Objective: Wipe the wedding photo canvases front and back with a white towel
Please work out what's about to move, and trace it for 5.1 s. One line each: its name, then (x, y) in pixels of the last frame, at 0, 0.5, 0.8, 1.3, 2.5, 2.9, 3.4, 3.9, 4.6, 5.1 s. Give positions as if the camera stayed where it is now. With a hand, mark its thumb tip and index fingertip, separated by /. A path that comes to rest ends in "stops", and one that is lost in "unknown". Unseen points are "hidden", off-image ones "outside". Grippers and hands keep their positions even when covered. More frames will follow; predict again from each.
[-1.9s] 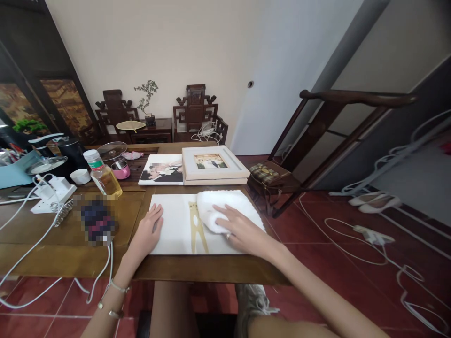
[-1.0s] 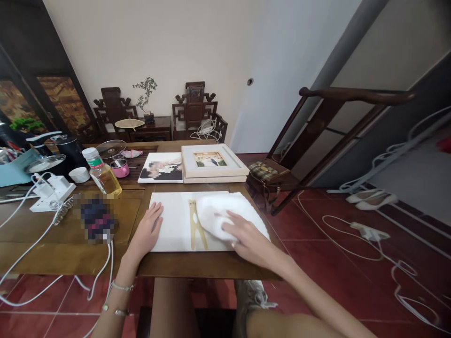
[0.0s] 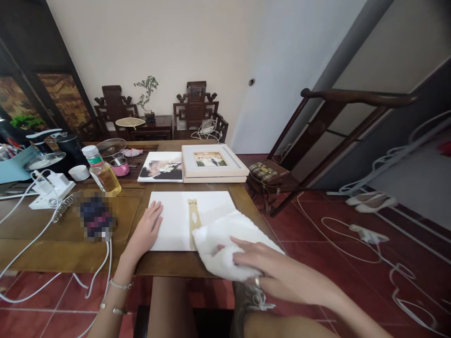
white towel: (230, 244) (207, 200) (207, 244) (201, 200) (192, 201) (171, 234) (171, 192) (222, 194) (230, 219) (238, 246)
left hand: (162, 218)/(166, 206) (162, 218)/(165, 206) (162, 218)/(164, 207) (162, 218)/(165, 206) (161, 217)/(165, 206) (149, 209)/(154, 196) (162, 217)/(165, 208) stops
right hand: (255, 275)/(237, 274) (197, 216)/(189, 212) (226, 266)/(212, 273) (193, 220)/(185, 215) (189, 215)/(185, 216) (174, 258)/(164, 259) (162, 201)/(161, 202) (214, 198)/(210, 194) unknown

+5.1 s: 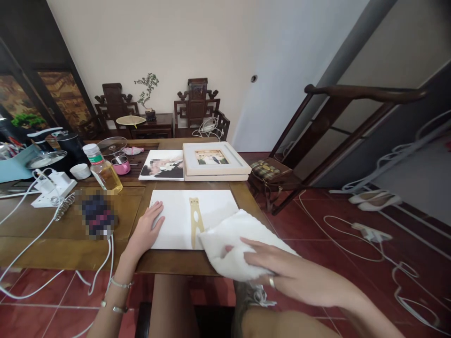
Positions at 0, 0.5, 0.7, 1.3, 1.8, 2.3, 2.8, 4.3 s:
white towel: (240, 244) (219, 194) (222, 213) (219, 205) (216, 211) (216, 210) (216, 210) (218, 231)
left hand: (165, 217)/(167, 206) (164, 217)/(166, 206) (165, 217)/(167, 206) (120, 208)/(87, 199) (117, 206)/(83, 205) (116, 209)/(84, 207) (116, 208)/(86, 207) (162, 216)/(166, 204)
right hand: (252, 273)/(241, 273) (210, 203)/(208, 205) (222, 234)/(216, 235) (214, 216)/(213, 219) (213, 230)/(210, 233) (214, 229)/(209, 233) (212, 229)/(209, 233) (227, 254)/(221, 258)

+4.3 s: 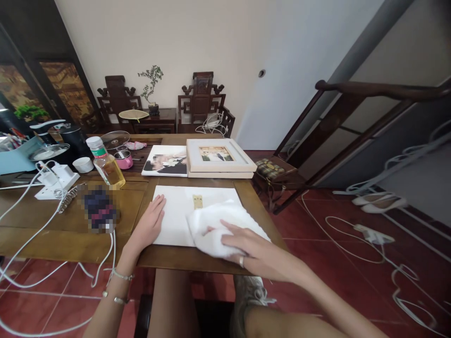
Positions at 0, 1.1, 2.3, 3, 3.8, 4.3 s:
white towel: (222, 228) (196, 194) (194, 194) (236, 196) (235, 211) (232, 200)
right hand: (231, 252)/(224, 255) (183, 213)/(175, 207) (176, 196)/(178, 196) (243, 220)/(229, 216) (253, 240)/(224, 236) (248, 224)/(226, 218)

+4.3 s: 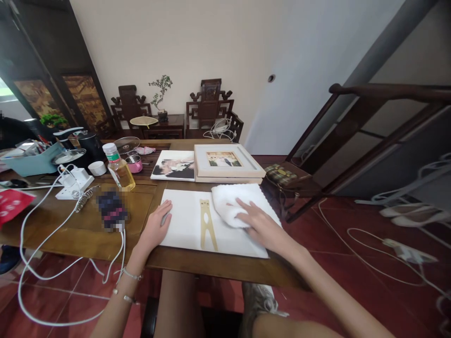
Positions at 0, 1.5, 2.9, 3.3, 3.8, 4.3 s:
white towel: (240, 205) (247, 241) (234, 233) (226, 199) (220, 226) (205, 219)
right hand: (257, 230)/(233, 223) (277, 272)/(249, 260) (258, 266)/(231, 257) (220, 212)/(217, 214) (239, 243)/(232, 244) (202, 245)/(192, 243)

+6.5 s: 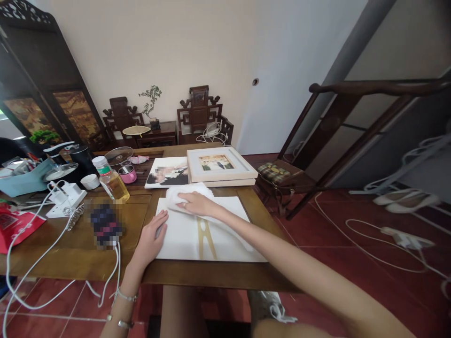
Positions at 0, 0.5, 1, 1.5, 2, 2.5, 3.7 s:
white towel: (188, 197) (241, 237) (228, 202) (213, 240) (204, 207) (202, 204) (185, 239)
right hand: (179, 204)/(177, 204) (250, 264)/(243, 257) (218, 202)/(217, 204) (217, 262)/(223, 267) (200, 227)/(198, 231) (200, 217)/(197, 217) (185, 262)/(180, 263)

